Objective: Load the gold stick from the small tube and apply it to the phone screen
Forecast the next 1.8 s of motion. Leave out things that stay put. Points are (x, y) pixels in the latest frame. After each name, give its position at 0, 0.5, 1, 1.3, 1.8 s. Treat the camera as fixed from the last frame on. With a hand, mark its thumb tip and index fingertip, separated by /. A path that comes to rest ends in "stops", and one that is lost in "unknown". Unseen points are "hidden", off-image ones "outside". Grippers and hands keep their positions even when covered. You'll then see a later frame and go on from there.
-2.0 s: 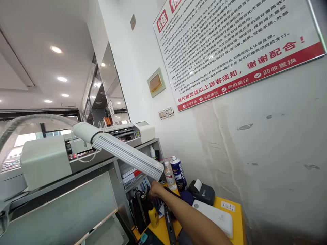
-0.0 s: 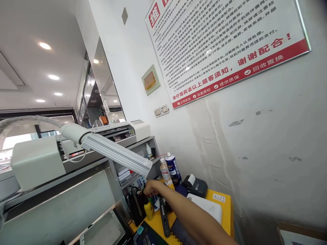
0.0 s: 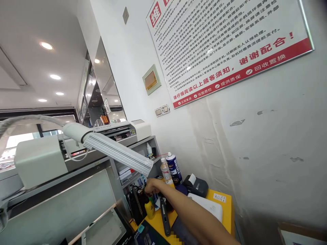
gold stick tool: hidden (152, 187) (111, 221) outside outside

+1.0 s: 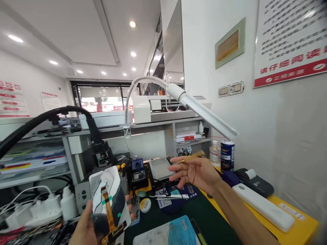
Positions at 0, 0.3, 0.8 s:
gold stick tool: (187, 159) (167, 172) (168, 194)
phone screen with orange flex cable: (109, 204) (108, 207) (125, 209)
left hand: (99, 202)/(106, 195) (101, 198)/(115, 193) (117, 199)/(135, 195)
right hand: (182, 162)/(171, 162) (162, 179)/(158, 185) (157, 200)/(155, 209)

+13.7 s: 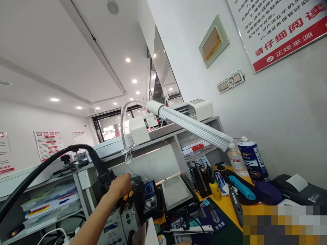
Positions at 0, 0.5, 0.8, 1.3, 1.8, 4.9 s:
small pink and green tube case: hidden hidden hidden (119, 228) (130, 242) outside
left hand: (134, 183)/(130, 182) (138, 180)/(135, 178) (134, 178)/(130, 178) (126, 236)/(120, 240) outside unknown

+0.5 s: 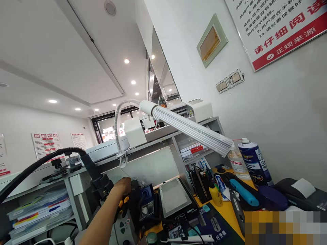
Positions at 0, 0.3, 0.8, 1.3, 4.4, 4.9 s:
small pink and green tube case: hidden hidden (106, 244) outside outside outside
left hand: (134, 185)/(131, 182) (129, 183)/(125, 183) outside outside unknown

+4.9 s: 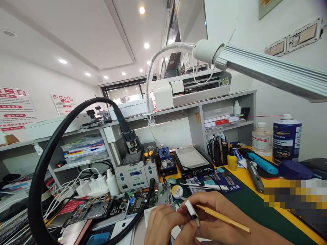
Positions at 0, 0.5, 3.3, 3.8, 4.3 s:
gold stick tool: (220, 217) (225, 220) hidden hidden (211, 203)
small pink and green tube case: (191, 210) (199, 220) hidden hidden (179, 194)
right hand: (196, 234)/(188, 220) outside/(202, 243) unknown

